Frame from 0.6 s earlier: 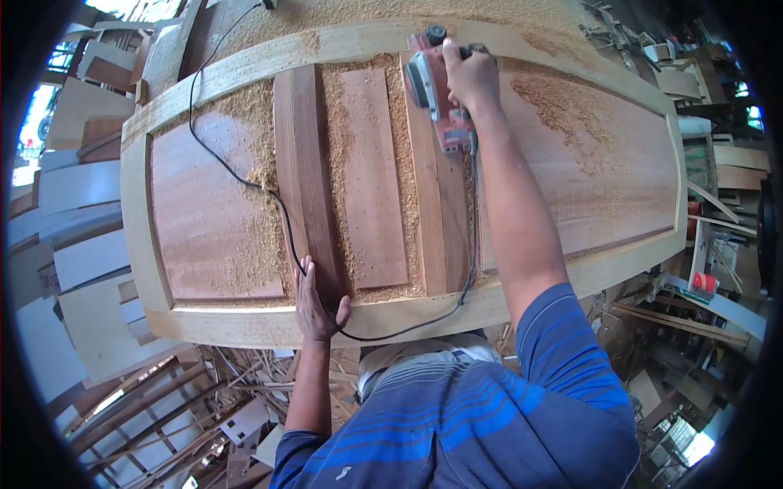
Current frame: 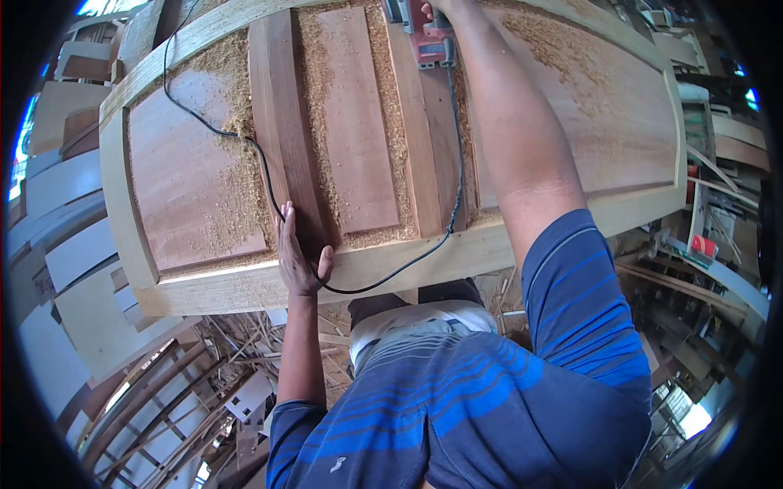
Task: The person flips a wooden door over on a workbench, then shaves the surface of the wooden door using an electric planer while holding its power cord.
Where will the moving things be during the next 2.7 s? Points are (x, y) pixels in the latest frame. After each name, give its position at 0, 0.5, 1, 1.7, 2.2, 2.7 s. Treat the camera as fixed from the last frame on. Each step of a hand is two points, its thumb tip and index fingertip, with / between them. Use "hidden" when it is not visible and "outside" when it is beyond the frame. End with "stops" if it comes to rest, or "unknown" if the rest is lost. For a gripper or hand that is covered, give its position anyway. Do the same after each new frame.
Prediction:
red electric planer: (422, 22) (443, 147) (466, 266) (614, 351) (663, 326) (702, 269)
black power cord: (285, 222) (295, 246) (312, 261) (519, 279) (591, 250) (662, 219)
left hand: (331, 244)/(290, 208) (328, 261)/(290, 213) (343, 273)/(313, 239) (526, 293)/(531, 270) (597, 255)/(603, 231) (668, 230)/(662, 202)
right hand: outside (454, 100)/(455, 126) (479, 252)/(479, 243) (620, 359)/(613, 344) (668, 334)/(660, 330) (707, 273)/(701, 278)

